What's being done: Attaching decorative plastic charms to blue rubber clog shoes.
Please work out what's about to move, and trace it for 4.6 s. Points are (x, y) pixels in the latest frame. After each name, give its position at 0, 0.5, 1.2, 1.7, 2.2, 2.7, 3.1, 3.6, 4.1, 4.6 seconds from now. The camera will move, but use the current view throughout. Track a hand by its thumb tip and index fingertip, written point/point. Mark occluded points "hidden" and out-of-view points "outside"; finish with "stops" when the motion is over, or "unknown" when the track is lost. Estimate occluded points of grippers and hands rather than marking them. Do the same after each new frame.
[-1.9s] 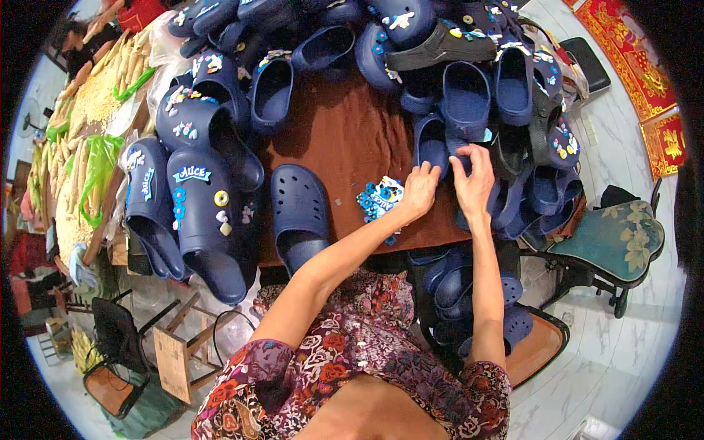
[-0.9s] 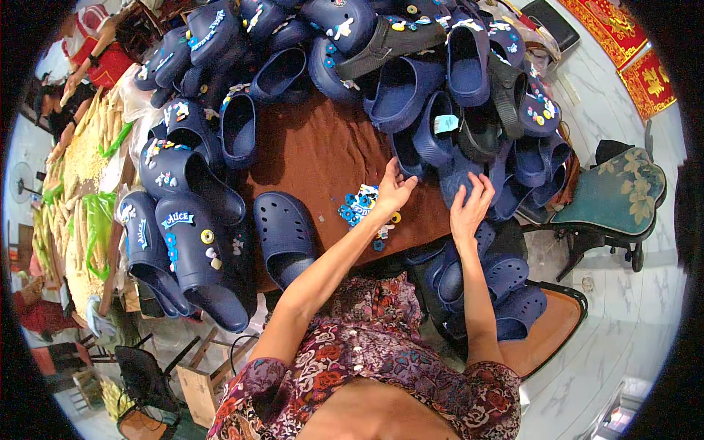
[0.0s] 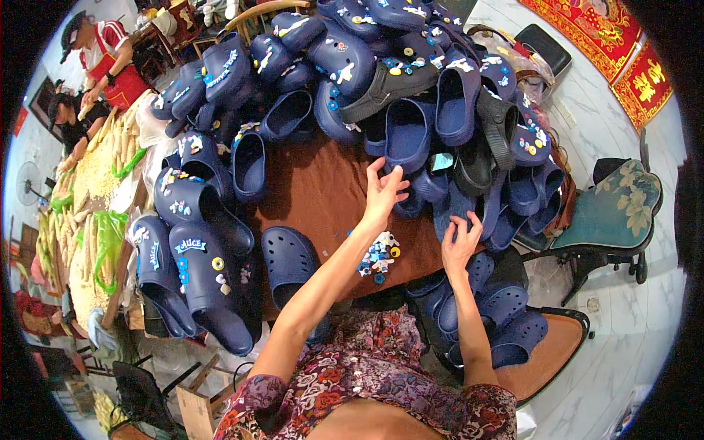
navy clog with white cartoon charms: (409, 132) (399, 137) (346, 229) (285, 288) (297, 286) (316, 291) (318, 294) (324, 295) (322, 294) (313, 292)
white rabbit charm: hidden hidden (301, 245) (301, 245) (301, 245) hidden hidden hidden (327, 218) hidden
white cartoon figure charm: hidden hidden (295, 248) (295, 248) (295, 248) (321, 234) (320, 235) (320, 239) (350, 237) (327, 244)
left hand: (397, 167)/(385, 159) (380, 166)/(383, 169) (339, 291)/(318, 266) (291, 338)/(267, 308) (289, 274)/(274, 251) (338, 248)/(307, 229) (328, 245)/(311, 230) (320, 230)/(316, 225) (327, 218)/(319, 212) (354, 226)/(342, 219)
right hand: (453, 225)/(455, 219) (451, 174)/(462, 154) (400, 210)/(408, 190) (344, 239)/(352, 216) (333, 241)/(337, 227) (330, 237)/(337, 228) (331, 237)/(333, 232) (338, 226)/(337, 223) (371, 225)/(373, 213) (359, 238)/(363, 219)

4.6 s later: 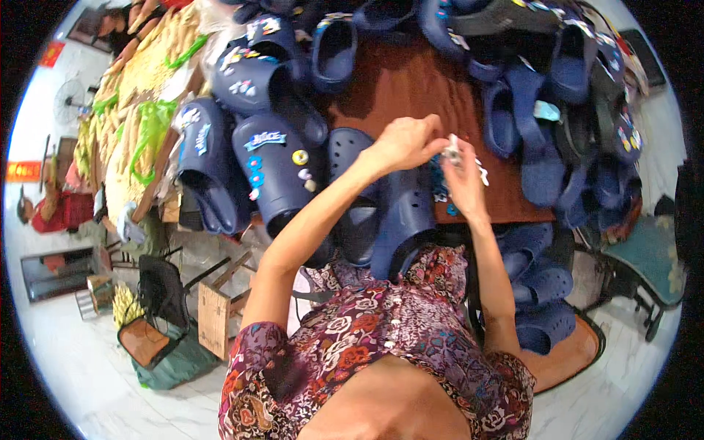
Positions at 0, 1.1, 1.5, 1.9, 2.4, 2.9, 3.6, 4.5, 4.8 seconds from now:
navy clog with white cartoon charms: (403, 214) (403, 214) (403, 214) (403, 214) (422, 207) (519, 240) (538, 275) (555, 262) (555, 262)
large navy clog with Alice banner and yellow charm: (279, 181) (279, 181) (291, 183) (272, 180) (288, 189) (267, 174) (256, 161) (252, 155) (252, 155)
left hand: (446, 145)/(434, 134) (358, 214)/(352, 173) (267, 219)/(276, 176) (256, 209)/(251, 169) (258, 206)/(251, 170) (244, 189)/(239, 160) (244, 177)/(232, 145) (390, 214)/(397, 195) (391, 215)/(398, 199)
right hand: (445, 159)/(454, 140) (340, 220)/(343, 201) (330, 229)/(335, 214) (425, 227)/(439, 199) (428, 213)/(424, 185) (530, 259)/(541, 227) (556, 278)/(571, 261) (508, 185)/(513, 167) (479, 104)/(493, 79)

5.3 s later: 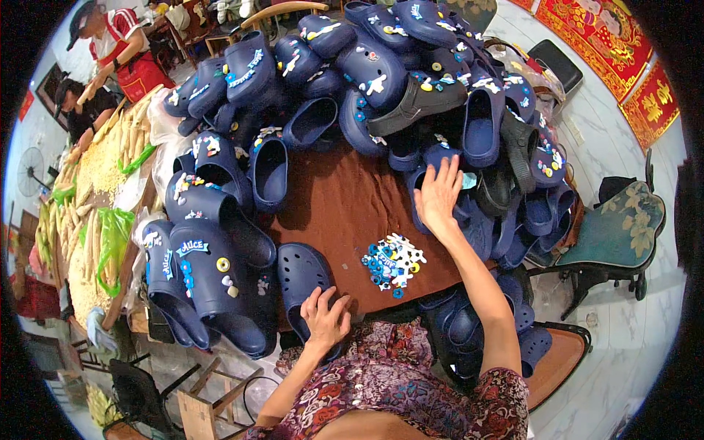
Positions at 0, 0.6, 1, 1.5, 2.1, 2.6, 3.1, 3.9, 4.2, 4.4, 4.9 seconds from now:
small navy clog with Alice banner and flowers: (405, 148) (405, 143) (402, 151) (401, 149) (409, 176) (406, 209) (375, 254) (340, 269) (350, 276) stops
left hand: (344, 312)/(347, 300) (342, 312)/(344, 299) (342, 312)/(344, 299) (378, 151)/(360, 118) (384, 121)/(369, 98) (373, 144)/(361, 118) (348, 218)/(326, 193) (307, 265)/(312, 237) (324, 270)/(332, 242) (334, 272)/(338, 244) (340, 276)/(341, 247)
right hand: (420, 188)/(434, 163) (394, 173)/(399, 161) (400, 181)/(399, 174) (402, 186)/(400, 176) (402, 227)/(403, 222) (401, 277)/(407, 270) (377, 320)/(379, 313) (376, 270)/(373, 254) (379, 264)/(375, 250) (382, 263)/(379, 252) (439, 215)/(459, 197)

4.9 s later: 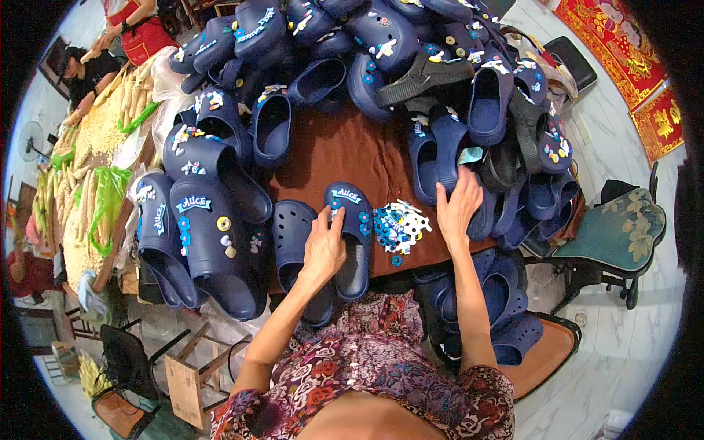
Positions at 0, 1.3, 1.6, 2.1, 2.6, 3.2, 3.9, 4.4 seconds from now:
left hand: (336, 238)/(339, 209) (343, 212)/(322, 209) (336, 209)/(326, 206) (341, 204)/(327, 208) (328, 207)/(326, 202) (337, 203)/(326, 206) (328, 211)/(322, 204) (335, 205)/(324, 201)
right hand: (441, 185)/(463, 169) (357, 219)/(374, 212) (361, 216)/(371, 212) (361, 212)/(377, 211) (365, 214)/(373, 208) (356, 209)/(378, 213) (370, 206)/(374, 213) (401, 206)/(410, 206)

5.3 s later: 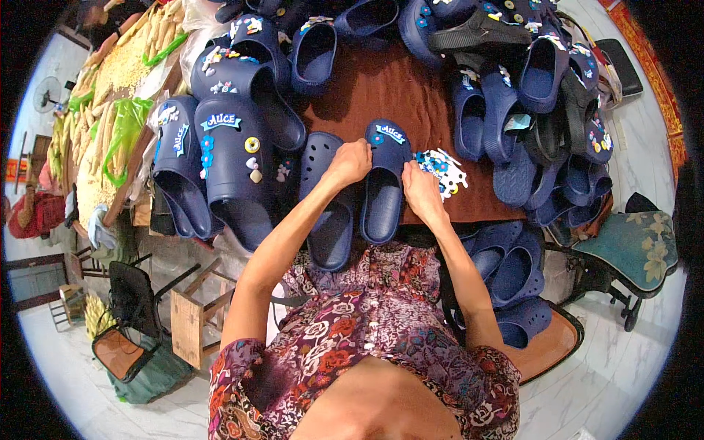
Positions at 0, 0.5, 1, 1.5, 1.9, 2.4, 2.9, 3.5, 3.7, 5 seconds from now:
left hand: (370, 145)/(361, 151) (367, 142)/(360, 148) (367, 141)/(360, 147) (368, 144)/(364, 154) (372, 141)/(362, 150) (374, 152)/(360, 163) (368, 142)/(366, 158) (370, 148)/(362, 160) (365, 147)/(364, 164) (384, 172)/(360, 163)
right hand: (404, 164)/(408, 174) (412, 165)/(407, 174) (457, 169)/(461, 169) (393, 180)/(396, 153) (396, 181)/(397, 153) (395, 183)/(396, 155) (396, 184)/(399, 155) (396, 186)/(397, 155) (396, 185)/(398, 155) (397, 167)/(401, 152)

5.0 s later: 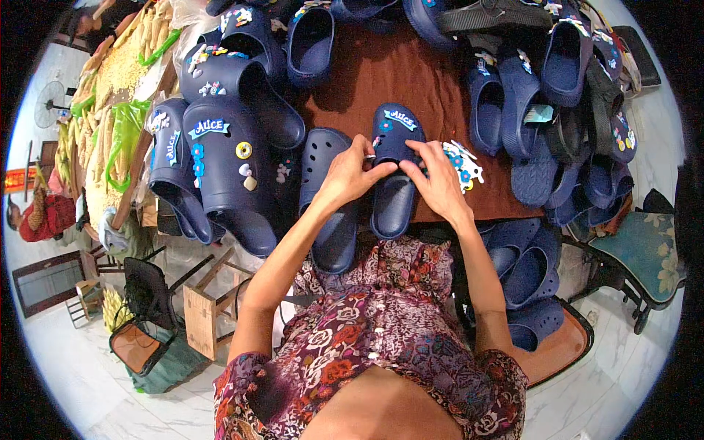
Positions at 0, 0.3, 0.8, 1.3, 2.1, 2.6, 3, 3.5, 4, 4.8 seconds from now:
Alice banner charm: (400, 119) (400, 119) (400, 119) (400, 117) (398, 114) (418, 103) (440, 150) hidden hidden hidden
left hand: (392, 166)/(367, 156) (405, 150)/(390, 143) (454, 189)/(458, 170) (420, 182)/(420, 160) (420, 184)/(420, 163) (420, 183)/(420, 164) (421, 185)/(421, 164) (421, 186)/(422, 164) (422, 186)/(424, 163) (376, 169)/(403, 166)
right hand: (406, 162)/(411, 144) (432, 128)/(426, 125) (438, 121)/(439, 115) (397, 126)/(414, 116) (412, 122)/(409, 116) (435, 110)/(433, 105) (446, 138)/(455, 136) (377, 127)/(400, 117) (413, 119)/(419, 119) (370, 147)/(402, 134)

